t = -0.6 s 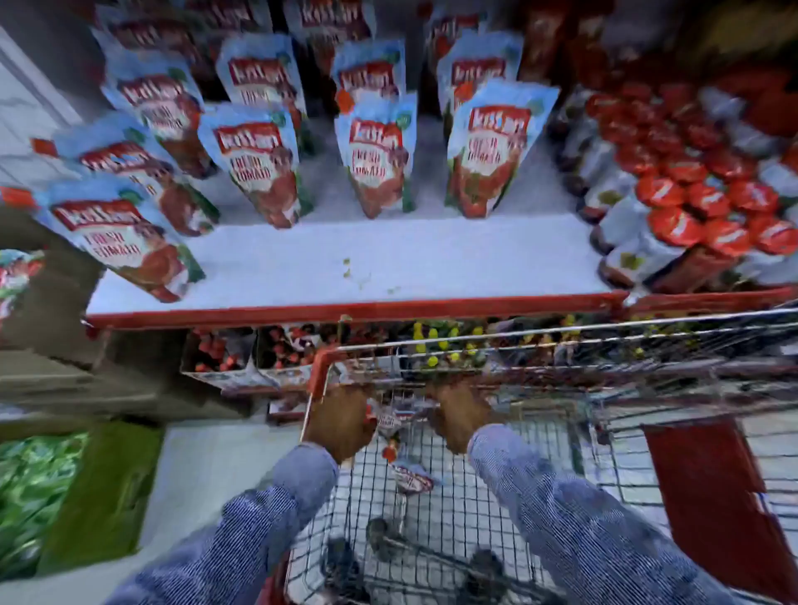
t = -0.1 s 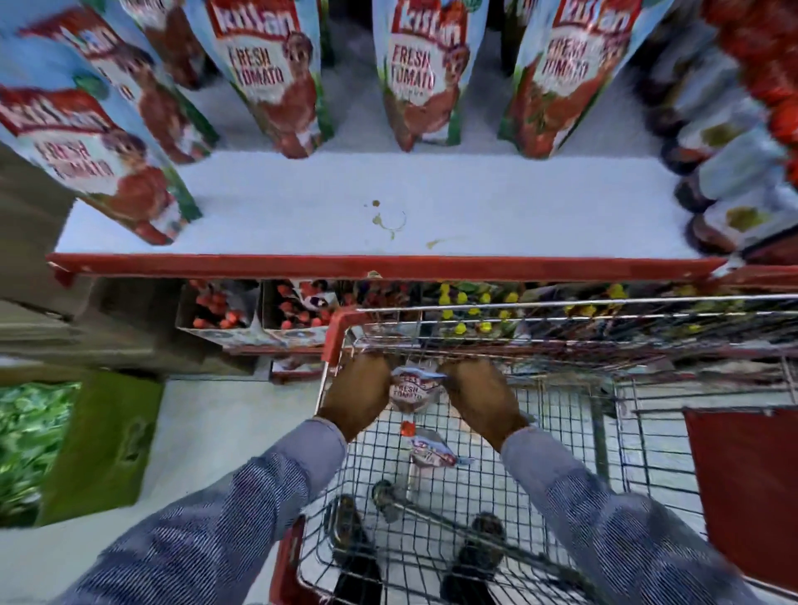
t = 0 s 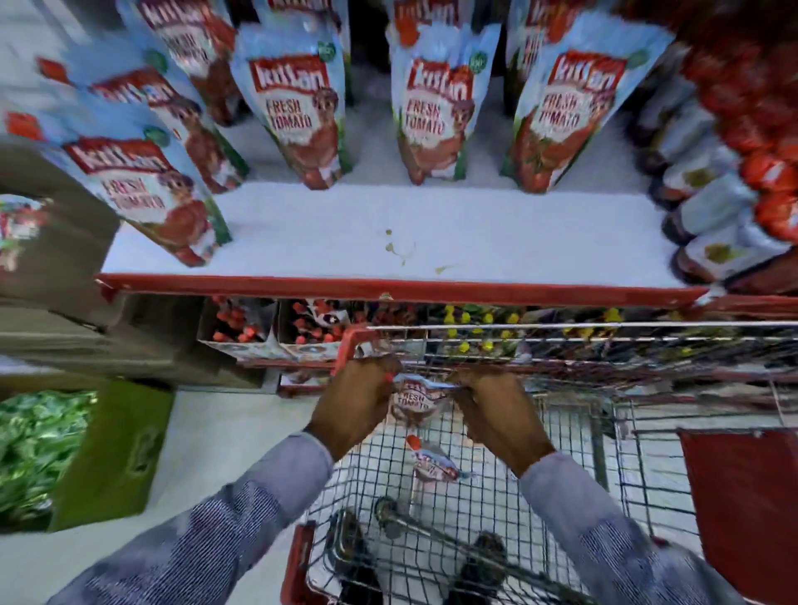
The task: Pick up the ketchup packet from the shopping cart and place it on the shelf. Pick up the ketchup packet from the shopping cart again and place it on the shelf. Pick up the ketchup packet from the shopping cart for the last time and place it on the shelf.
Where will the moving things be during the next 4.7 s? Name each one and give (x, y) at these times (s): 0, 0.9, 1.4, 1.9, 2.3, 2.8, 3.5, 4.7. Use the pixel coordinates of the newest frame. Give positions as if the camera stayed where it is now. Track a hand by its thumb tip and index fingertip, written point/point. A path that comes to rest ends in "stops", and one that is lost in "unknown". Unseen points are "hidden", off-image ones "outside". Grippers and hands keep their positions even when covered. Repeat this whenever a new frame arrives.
Kissan tomato ketchup pouch: (416, 399) (308, 192) (284, 185) stops
Kissan tomato ketchup pouch: hidden (491, 433) (491, 433) (508, 425) (523, 406) (484, 180) (467, 169) (467, 169)
Kissan tomato ketchup pouch: (434, 463) (434, 463) (434, 463) (434, 463) (434, 463) (434, 463) (434, 463) (623, 276)
left hand: (387, 381)/(404, 371) (206, 146)/(233, 127) (396, 296)/(402, 267) (491, 414)/(498, 401) (484, 389)/(502, 383) (427, 129)/(435, 133) (433, 301)/(447, 275) (606, 241)/(617, 208)
right hand: (460, 386)/(451, 394) (319, 137)/(312, 125) (490, 303)/(482, 287) (533, 436)/(527, 429) (554, 381)/(552, 390) (565, 118)/(560, 110) (557, 268)/(561, 230) (739, 243)/(736, 223)

